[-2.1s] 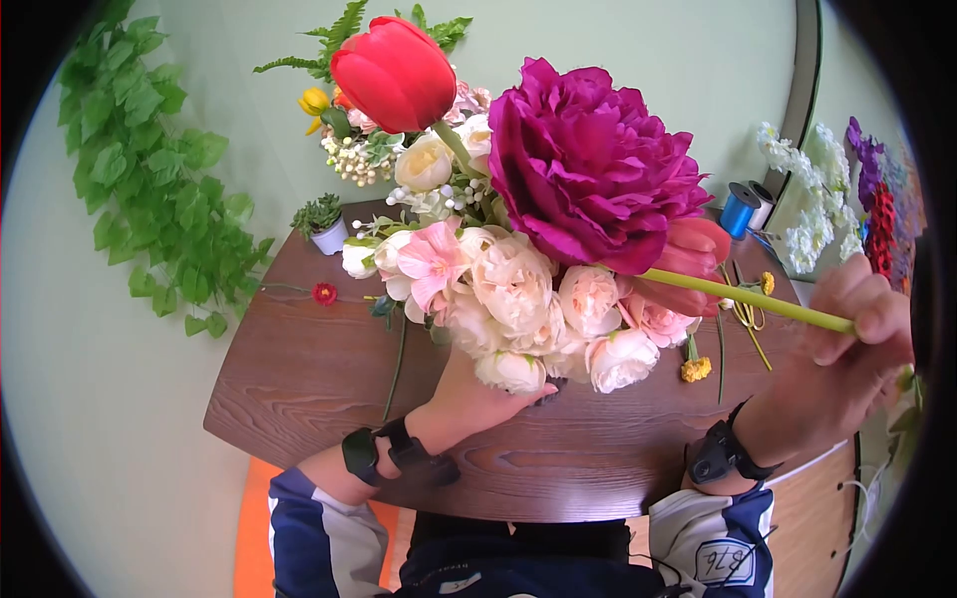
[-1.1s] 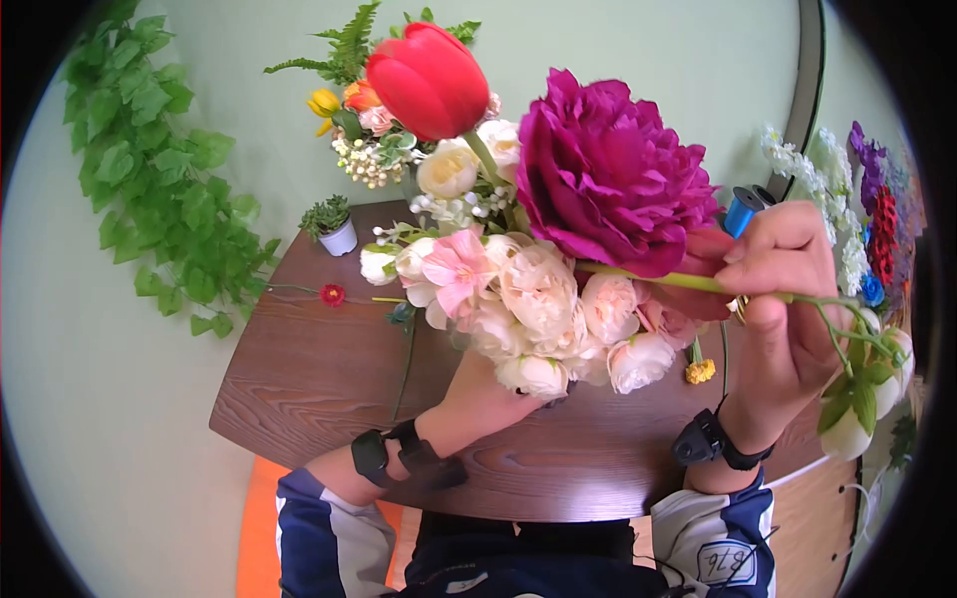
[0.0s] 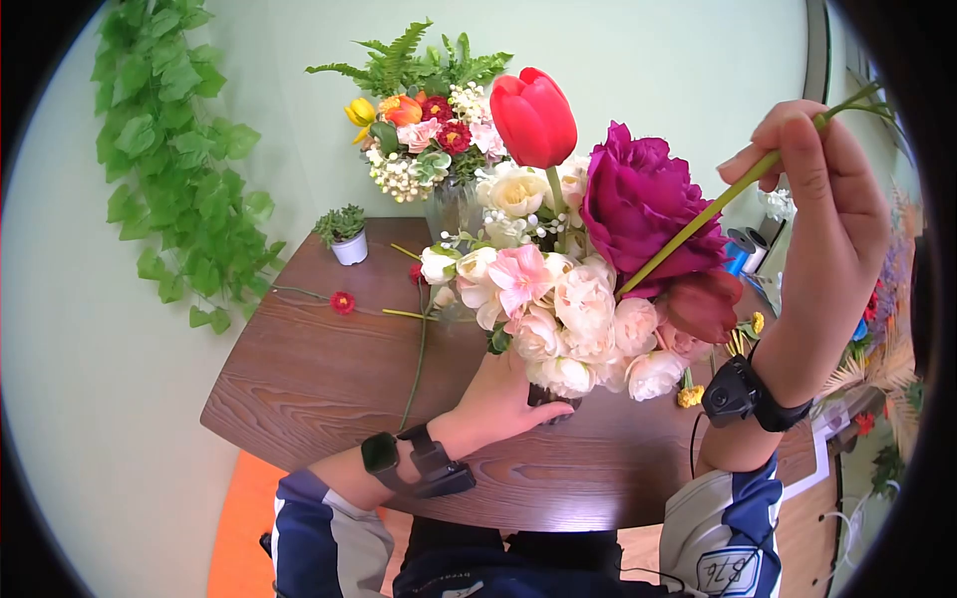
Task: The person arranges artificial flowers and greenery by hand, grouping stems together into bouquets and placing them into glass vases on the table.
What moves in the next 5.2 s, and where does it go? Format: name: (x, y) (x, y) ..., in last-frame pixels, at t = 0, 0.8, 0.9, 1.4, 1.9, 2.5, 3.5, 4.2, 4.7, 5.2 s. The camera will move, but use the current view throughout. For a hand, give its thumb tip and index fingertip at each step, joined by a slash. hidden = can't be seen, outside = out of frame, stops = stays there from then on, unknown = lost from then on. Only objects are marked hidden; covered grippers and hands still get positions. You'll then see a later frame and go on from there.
dark glass vase with mixed bouquet: (561, 321) (553, 323) (550, 323) (551, 277) (543, 338) hidden (527, 318) (498, 280) (499, 288) (503, 289)
cream and blush peony stem: (800, 135) (708, 350) (699, 330) (574, 366) (622, 313) (639, 280) (556, 283) (512, 220) (502, 223) (532, 222)
left hand: (562, 411)/(543, 334) (560, 414)/(531, 332) (561, 415)/(538, 334) (569, 393)/(570, 344) (564, 411)/(562, 348) unknown
right hand: (789, 117)/(760, 135) (649, 302)/(661, 274) (669, 303)/(690, 240) (566, 406)/(559, 454) (640, 336)/(642, 314) (659, 331)/(665, 278) (763, 256)/(758, 257) (718, 231)/(718, 244) (727, 218)/(721, 228) (660, 254)/(667, 251)

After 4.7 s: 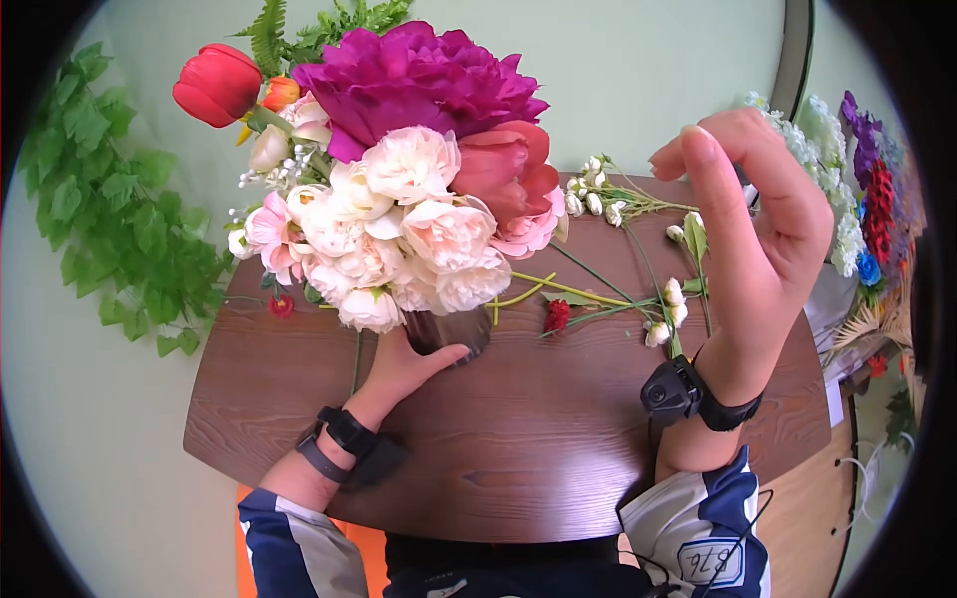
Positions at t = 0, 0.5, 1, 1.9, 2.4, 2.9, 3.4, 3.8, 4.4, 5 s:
dark glass vase with mixed bouquet: (419, 269) (421, 271) (426, 273) (455, 290) (449, 298) (447, 301) (448, 308) (451, 307) stops
cream and blush peony stem: (410, 191) (444, 183) (454, 184) (503, 213) (471, 239) (477, 236) (485, 236) (491, 234) (499, 230) (502, 231)
yellow flower with long leafy stem: (673, 344) (673, 344) (673, 344) (673, 344) (617, 371) (704, 324) (578, 369) (592, 373) (597, 381) (601, 380)
sprig of small white buds: (664, 314) (664, 314) (664, 314) (664, 314) (624, 344) (686, 296) (603, 340) (605, 348) (600, 359) (603, 356)
left hand: (462, 350)/(425, 297) (464, 350)/(423, 302) (468, 355)/(432, 304) (479, 377)/(452, 321) (487, 392)/(467, 333) stops
right hand: (697, 141)/(687, 161) (577, 218)/(591, 209) (587, 197)/(601, 196) (654, 285)/(654, 289) (629, 329)/(616, 304) (703, 261)/(690, 263) (614, 316)/(609, 305) (614, 329)/(603, 311) (608, 318)/(606, 312) (621, 302)/(614, 299)

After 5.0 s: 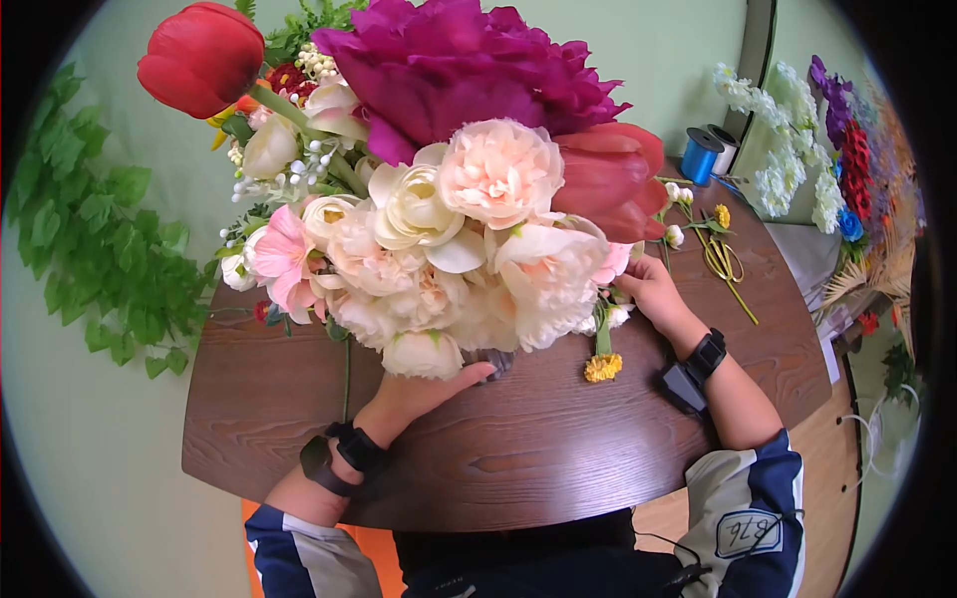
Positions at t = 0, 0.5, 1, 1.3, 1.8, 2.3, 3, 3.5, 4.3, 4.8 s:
dark glass vase with mixed bouquet: (449, 287) (451, 286) (454, 286) (453, 285) (454, 285) (459, 282) (463, 282) (469, 275) (475, 263) (486, 258)
cream and blush peony stem: (487, 209) (491, 206) (498, 205) (498, 204) (499, 205) (507, 202) (513, 201) (552, 189) (583, 208) (597, 211)
yellow flower with long leafy stem: (603, 348) (608, 351) (619, 353) (616, 355) (615, 350) (619, 353) (627, 348) (627, 349) (635, 357) (635, 356)
sprig of small white buds: (607, 315) (602, 321) (607, 324) (601, 326) (602, 325) (602, 329) (608, 323) (593, 336) (599, 345) (599, 345)
left hand: (489, 371)/(465, 326) (489, 369)/(465, 336) (489, 367)/(465, 348) (490, 365)/(464, 348) (491, 366)/(464, 354) (490, 365)/(462, 355) (488, 370)/(465, 328) (487, 370)/(463, 314) (490, 378)/(452, 293) (492, 366)/(450, 285)
right hand: (611, 273)/(603, 271) (606, 291)/(602, 279) (605, 282)/(604, 272) (603, 294)/(598, 282) (603, 290)/(599, 275) (605, 297)/(595, 276) (612, 284)/(603, 264) (605, 285)/(601, 264) (608, 273)/(602, 255) (603, 279)/(599, 256)

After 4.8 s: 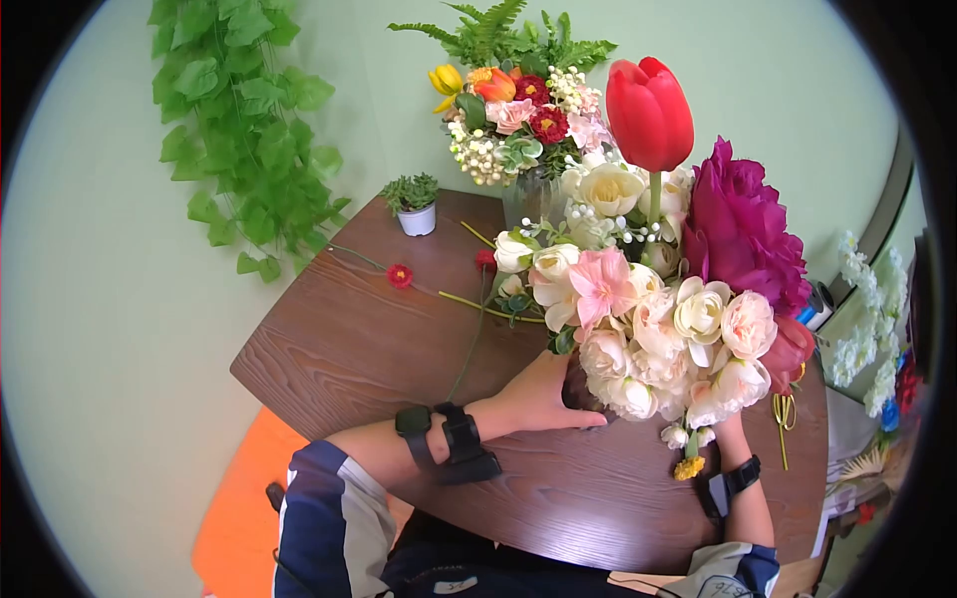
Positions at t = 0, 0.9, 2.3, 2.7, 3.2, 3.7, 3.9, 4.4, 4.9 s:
dark glass vase with mixed bouquet: (636, 332) (610, 338) (586, 349) stops
cream and blush peony stem: (730, 335) (672, 346) (630, 345) stops
yellow flower with long leafy stem: (689, 456) (684, 470) stops
left hand: (599, 418)/(598, 339) (601, 431)/(614, 378) (582, 407)/(601, 368) (578, 407)/(595, 367) (581, 411)/(599, 365) (579, 408)/(599, 370) (582, 409)/(602, 370) (577, 412)/(597, 375) (576, 411)/(598, 366)
right hand: (695, 383)/(699, 363) (688, 392)/(685, 399) (683, 397)/(681, 393) (683, 397)/(682, 392) (685, 397)/(684, 392) (685, 396)/(683, 395) stops

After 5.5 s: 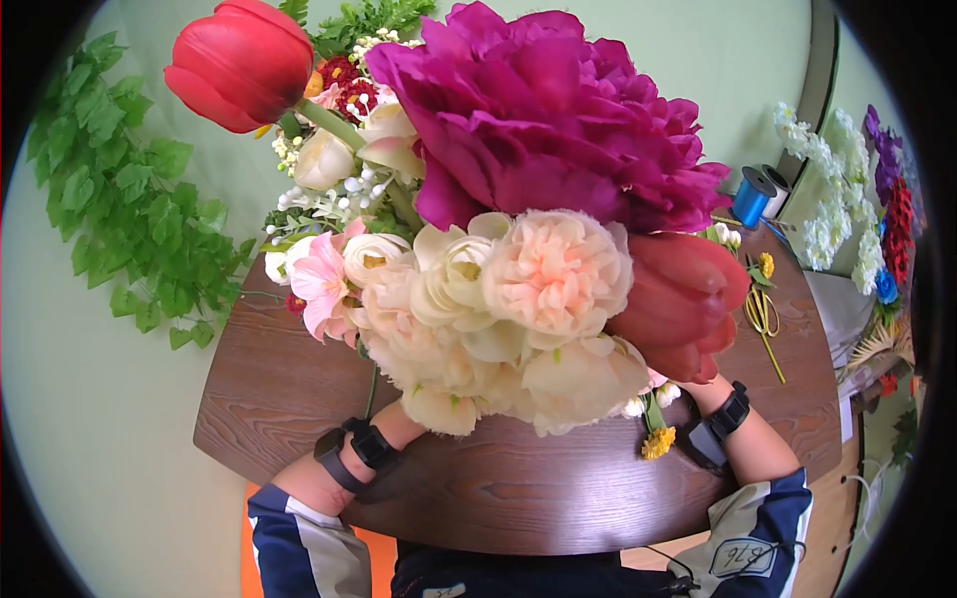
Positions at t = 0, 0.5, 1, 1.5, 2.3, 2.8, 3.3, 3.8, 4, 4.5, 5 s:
cream and blush peony stem: (534, 298) (538, 295) (551, 294) (555, 295) (543, 294) (541, 294) (538, 294) (538, 295) (542, 294) (561, 290) (557, 290)
yellow flower with long leafy stem: (655, 429) (657, 430) (656, 428) (655, 429) (657, 428) (657, 428) (657, 427) (657, 429) (657, 429) (648, 415) (646, 409)
left hand: (491, 401)/(499, 354) (497, 397)/(507, 356) (500, 391)/(510, 357) (493, 393)/(508, 362) (485, 406)/(500, 368) (487, 414)/(499, 370) (491, 417)/(501, 370) (495, 419)/(503, 366) (503, 413)/(509, 358) (515, 412)/(521, 356) (512, 412)/(514, 352)
right hand: (628, 337)/(624, 340) (629, 341)/(627, 346) (632, 338)/(630, 345) (631, 341)/(634, 347) (631, 339)/(626, 342) (630, 341)/(627, 344) (628, 340)/(626, 341) (628, 341)/(626, 344) (630, 339)/(626, 345) (642, 328)/(636, 319) (650, 316)/(639, 307)

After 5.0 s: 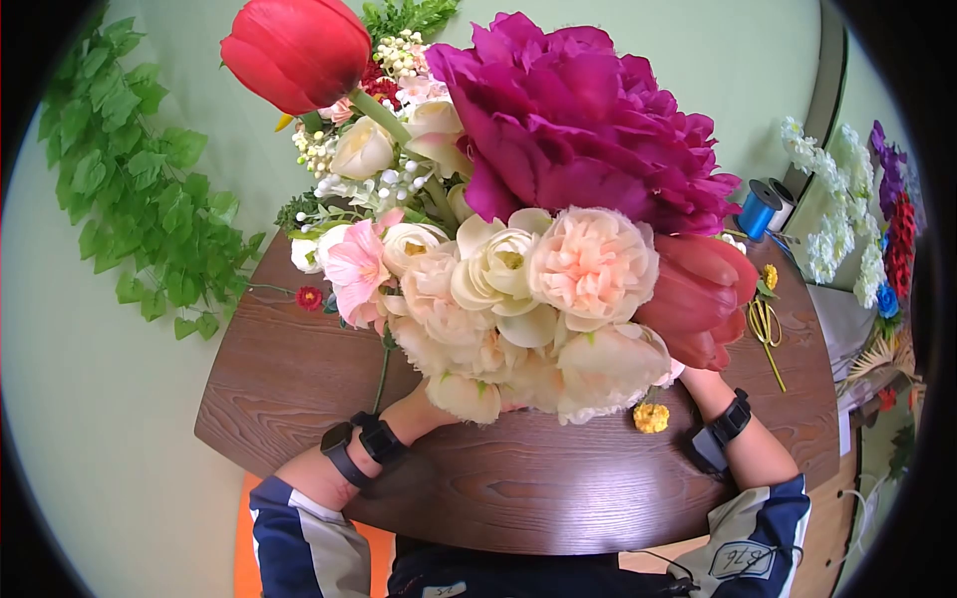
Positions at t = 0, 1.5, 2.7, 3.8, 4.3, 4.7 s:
dark glass vase with mixed bouquet: (510, 317) (547, 271) (542, 269) (549, 262) (557, 257) (557, 255)
cream and blush peony stem: (570, 292) (693, 229) (662, 238) (700, 235) (710, 236) (711, 227)
yellow flower with long leafy stem: (650, 413) hidden (716, 42) hidden hidden outside
left hand: (522, 409)/(527, 350) (536, 414)/(493, 321) (534, 416)/(503, 319) (533, 412)/(499, 323) stops

